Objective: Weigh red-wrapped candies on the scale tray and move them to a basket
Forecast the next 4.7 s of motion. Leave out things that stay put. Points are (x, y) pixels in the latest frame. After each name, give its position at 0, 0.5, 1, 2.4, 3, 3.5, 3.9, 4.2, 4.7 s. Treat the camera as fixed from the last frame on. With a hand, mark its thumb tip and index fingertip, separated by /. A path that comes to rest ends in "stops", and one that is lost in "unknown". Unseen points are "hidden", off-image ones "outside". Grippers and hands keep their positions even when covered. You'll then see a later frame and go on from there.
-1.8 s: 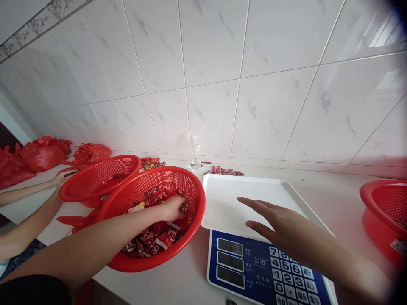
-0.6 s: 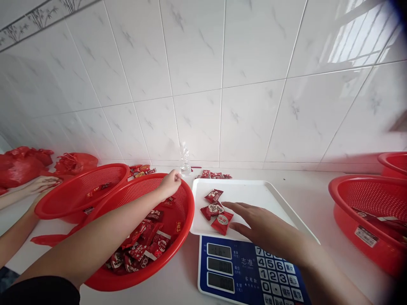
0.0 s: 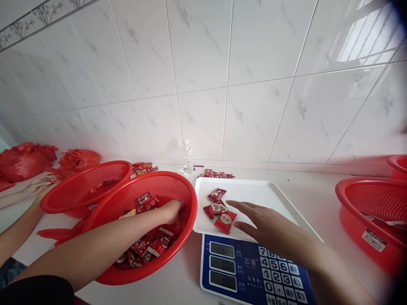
left hand: (186, 215)/(185, 214) (185, 238)/(191, 227) unknown
right hand: (235, 221)/(224, 203) (235, 220)/(224, 202) (236, 222)/(224, 202) (232, 226)/(215, 210) (227, 212)/(221, 199) (229, 214)/(222, 200) (229, 215)/(222, 200) stops

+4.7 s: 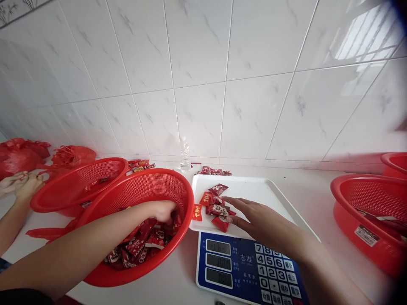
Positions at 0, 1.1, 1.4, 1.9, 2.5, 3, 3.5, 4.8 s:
handful of dark red candies: (173, 219) (212, 196) (221, 191) (212, 196) (217, 202) (215, 199) (212, 201) (212, 201)
red candy packet with white label: hidden (218, 191) (248, 174) (240, 188) (242, 188) (237, 215) (234, 203) (237, 201)
left hand: (170, 226)/(177, 224) (226, 178)/(231, 173) (246, 173)/(247, 167) (207, 214)/(214, 193) (237, 204)/(230, 195) (216, 218)/(217, 184) (161, 240)/(173, 219) (155, 199)/(162, 197)
right hand: (229, 214)/(220, 198) (227, 198)/(226, 206) (246, 180)/(242, 196) (241, 189)/(255, 208) (245, 189)/(260, 208) (244, 216)/(255, 231) (237, 206)/(241, 215) (242, 205)/(243, 211)

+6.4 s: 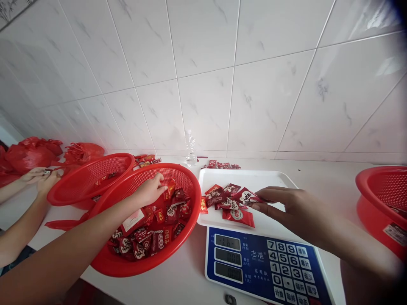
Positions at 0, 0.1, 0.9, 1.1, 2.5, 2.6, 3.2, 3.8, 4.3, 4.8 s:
small red candy with round logo: hidden hidden hidden hidden hidden hidden hidden (142, 216) (148, 199) (206, 196)
left hand: (164, 189)/(164, 184) (165, 206)/(162, 203) (154, 219)/(154, 211) (155, 210)/(152, 206) (154, 207)/(156, 203) (155, 204)/(155, 201) (149, 218)/(149, 212) (137, 225)/(141, 216) (153, 196)/(152, 195) (205, 183)/(199, 186)
right hand: (253, 202)/(251, 205) (253, 203)/(250, 205) (252, 203)/(250, 206) (251, 202)/(249, 205) (249, 203)/(246, 205) (249, 203)/(247, 206) (249, 203)/(247, 206) (250, 204)/(248, 206) (256, 197)/(255, 201) (247, 202)/(248, 214)

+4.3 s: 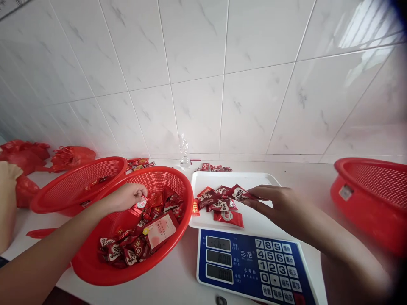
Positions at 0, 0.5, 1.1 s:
red candy packet with white label: (239, 194) (230, 194) (211, 219)
small red candy with round logo: (141, 203) (197, 198) (204, 210)
left hand: (145, 200)/(144, 199) (196, 186)/(190, 188) (207, 206)/(212, 205)
right hand: (243, 198)/(243, 202) (234, 202)/(236, 215) (214, 230)/(232, 235)

